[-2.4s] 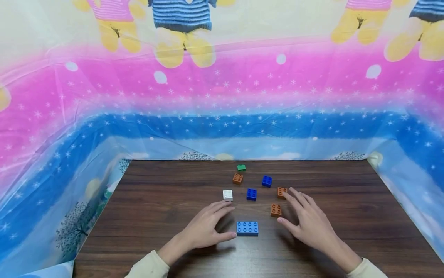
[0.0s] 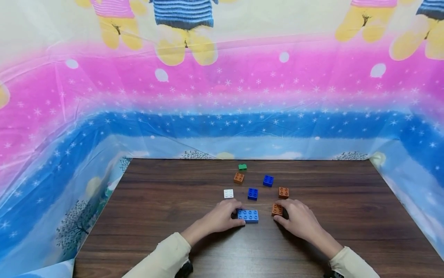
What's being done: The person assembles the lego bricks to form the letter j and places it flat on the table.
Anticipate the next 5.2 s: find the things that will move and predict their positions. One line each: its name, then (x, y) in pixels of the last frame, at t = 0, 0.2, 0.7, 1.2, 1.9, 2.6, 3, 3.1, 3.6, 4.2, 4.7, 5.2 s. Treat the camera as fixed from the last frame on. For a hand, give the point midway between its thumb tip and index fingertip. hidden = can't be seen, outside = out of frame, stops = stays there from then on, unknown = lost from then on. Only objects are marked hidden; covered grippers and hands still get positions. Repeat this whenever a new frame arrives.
orange square lego brick: (277, 209) (277, 210) (275, 209) (266, 207) (261, 210) stops
right hand: (268, 206) (268, 206) (267, 205) (258, 205) (252, 207) (251, 209) stops

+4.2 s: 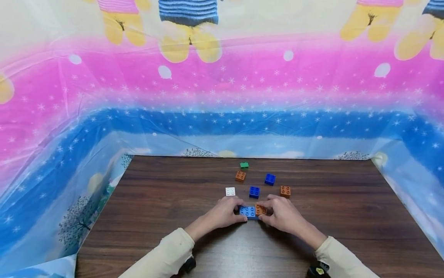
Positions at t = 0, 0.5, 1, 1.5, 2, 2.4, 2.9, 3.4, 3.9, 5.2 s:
white square lego brick: (230, 192) (230, 192) (230, 192) (230, 192) (230, 192) (231, 193) (231, 192) (230, 193) (231, 195) (235, 207)
left hand: (243, 209) (243, 209) (243, 210) (239, 202) (232, 191) (231, 191) (232, 190) (231, 190) (232, 192) (235, 204)

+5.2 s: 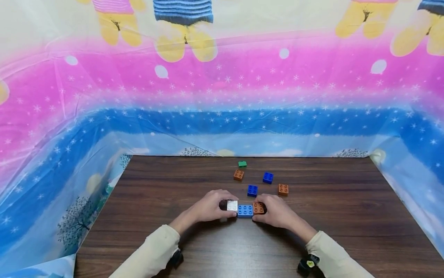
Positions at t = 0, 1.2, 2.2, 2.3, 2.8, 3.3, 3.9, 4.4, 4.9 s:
white square lego brick: (232, 205) (237, 207) (237, 207) (238, 207) (238, 207) (238, 208) (240, 209) stops
left hand: (233, 203) (237, 205) (237, 206) (237, 206) (237, 207) (240, 207) (249, 206) stops
right hand: (248, 208) (248, 208) (248, 209) (248, 209) (248, 208) (247, 208) (258, 203) (272, 191) (277, 182)

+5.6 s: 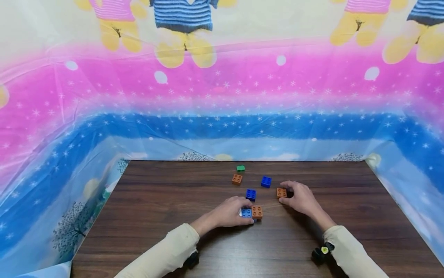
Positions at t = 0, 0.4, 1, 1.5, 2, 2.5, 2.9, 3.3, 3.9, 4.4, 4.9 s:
orange square lego brick: (282, 192) (282, 192) (280, 190) (274, 193) (263, 201) (260, 206) stops
right hand: (273, 189) (273, 190) (271, 188) (265, 190) (255, 199) (250, 205) stops

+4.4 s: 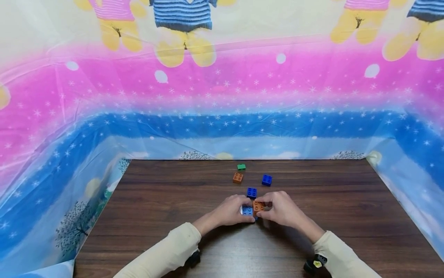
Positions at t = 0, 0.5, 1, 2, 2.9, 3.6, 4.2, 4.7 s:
right hand: (250, 205) (250, 205) (250, 205) (254, 196) (252, 189) (246, 189) stops

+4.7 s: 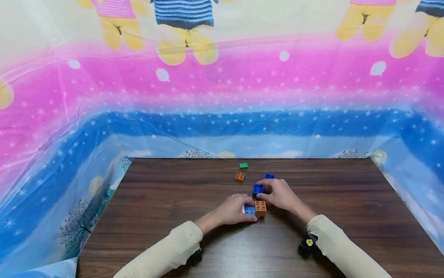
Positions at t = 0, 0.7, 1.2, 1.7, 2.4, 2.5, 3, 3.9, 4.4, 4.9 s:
dark blue square lego brick: (257, 189) (262, 187) (261, 192) (261, 197) (261, 201) stops
right hand: (250, 187) (254, 185) (254, 189) (253, 194) (253, 198) (253, 198) stops

